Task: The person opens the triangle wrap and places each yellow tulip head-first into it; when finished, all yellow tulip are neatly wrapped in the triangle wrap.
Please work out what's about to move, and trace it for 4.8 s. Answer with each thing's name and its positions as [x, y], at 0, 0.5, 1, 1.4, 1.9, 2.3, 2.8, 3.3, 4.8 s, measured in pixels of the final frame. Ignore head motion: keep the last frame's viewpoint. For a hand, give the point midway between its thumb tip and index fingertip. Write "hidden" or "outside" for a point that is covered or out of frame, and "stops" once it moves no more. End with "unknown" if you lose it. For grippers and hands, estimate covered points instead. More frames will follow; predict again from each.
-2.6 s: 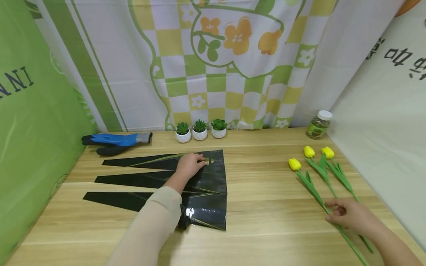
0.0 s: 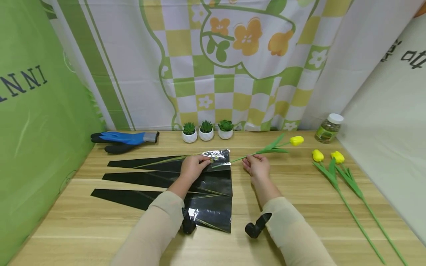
yellow artificial tulip: [261, 151] [249, 153] [246, 154] [244, 158] [242, 159] [243, 159] [244, 160] [237, 162] [225, 162]
right hand: [252, 154] [240, 156] [237, 157] [240, 161] [247, 155] [253, 155] [256, 159] [248, 161] [264, 158]

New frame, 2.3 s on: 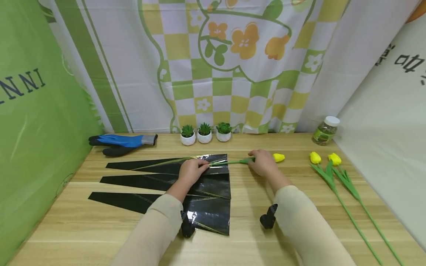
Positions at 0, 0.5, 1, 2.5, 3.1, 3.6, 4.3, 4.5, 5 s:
yellow artificial tulip: [242, 161] [242, 162] [235, 164] [223, 164] [216, 163] [209, 163] [198, 163] [197, 163] [194, 164]
right hand: [251, 157] [254, 161] [246, 163] [262, 160] [253, 158] [240, 159] [232, 160] [231, 161] [229, 164]

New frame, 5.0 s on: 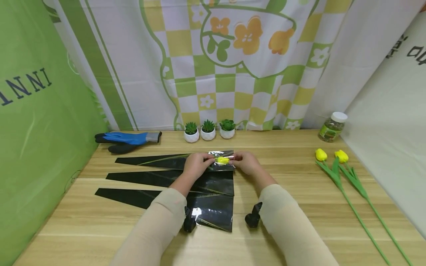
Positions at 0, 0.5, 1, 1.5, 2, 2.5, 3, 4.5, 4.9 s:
yellow artificial tulip: [197, 161] [197, 161] [196, 159] [194, 155] [194, 154] [190, 154] stops
yellow artificial tulip: [341, 189] [341, 189] [341, 189] [341, 189] [341, 189] [343, 192] [340, 190] [294, 165] [288, 164]
left hand: [218, 159] [219, 160] [218, 157] [217, 152] [216, 149] [213, 149] [212, 148] [222, 179] [222, 180]
right hand: [233, 161] [238, 158] [269, 165] [307, 177] [343, 192] [348, 199] [345, 194] [287, 171] [282, 168]

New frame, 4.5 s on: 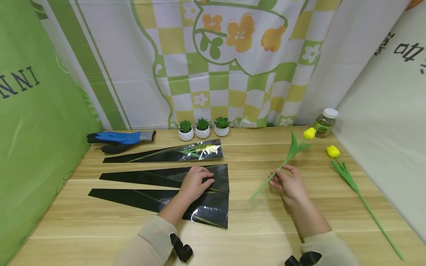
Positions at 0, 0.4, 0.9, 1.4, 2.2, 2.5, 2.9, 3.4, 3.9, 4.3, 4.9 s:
yellow artificial tulip: [287, 160] [281, 160] [282, 158] [284, 158] [272, 161] [264, 163] [257, 165] [254, 167] [253, 168] stops
right hand: [281, 167] [276, 165] [275, 163] [275, 163] [259, 166] [250, 169] [247, 170] [247, 172] [250, 173] [260, 161] [261, 167]

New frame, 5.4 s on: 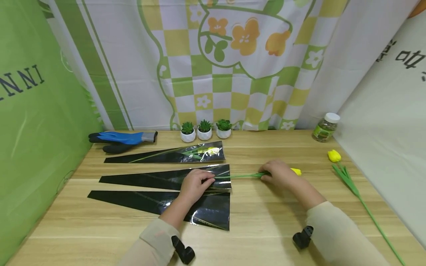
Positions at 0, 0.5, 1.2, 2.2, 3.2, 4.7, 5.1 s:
yellow artificial tulip: [256, 175] [239, 179] [231, 181] [229, 180] [211, 179] [193, 179] [191, 179]
right hand: [262, 175] [246, 179] [240, 179] [269, 177] [249, 175] [232, 176] [228, 177]

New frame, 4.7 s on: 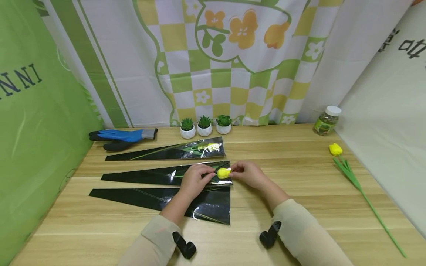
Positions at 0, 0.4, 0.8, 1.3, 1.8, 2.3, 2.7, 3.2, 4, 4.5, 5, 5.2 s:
yellow artificial tulip: [194, 175] [191, 175] [191, 175] [190, 171] [189, 166] stops
yellow artificial tulip: [361, 190] [361, 190] [361, 190] [361, 190] [361, 190] [361, 190] [361, 190] [360, 191] [335, 182] [317, 172] [297, 167] [293, 165]
black triangular flower wrap: [176, 175] [177, 175] [177, 176] [177, 172] [177, 167] stops
left hand: [219, 172] [220, 172] [221, 173] [219, 169] [218, 164] [218, 162] [218, 161] [217, 161] [217, 182] [224, 199] stops
right hand: [232, 172] [228, 173] [230, 173] [261, 171] [308, 174] [352, 184] [364, 193] [364, 194] [337, 185] [313, 176] [294, 169] [289, 169]

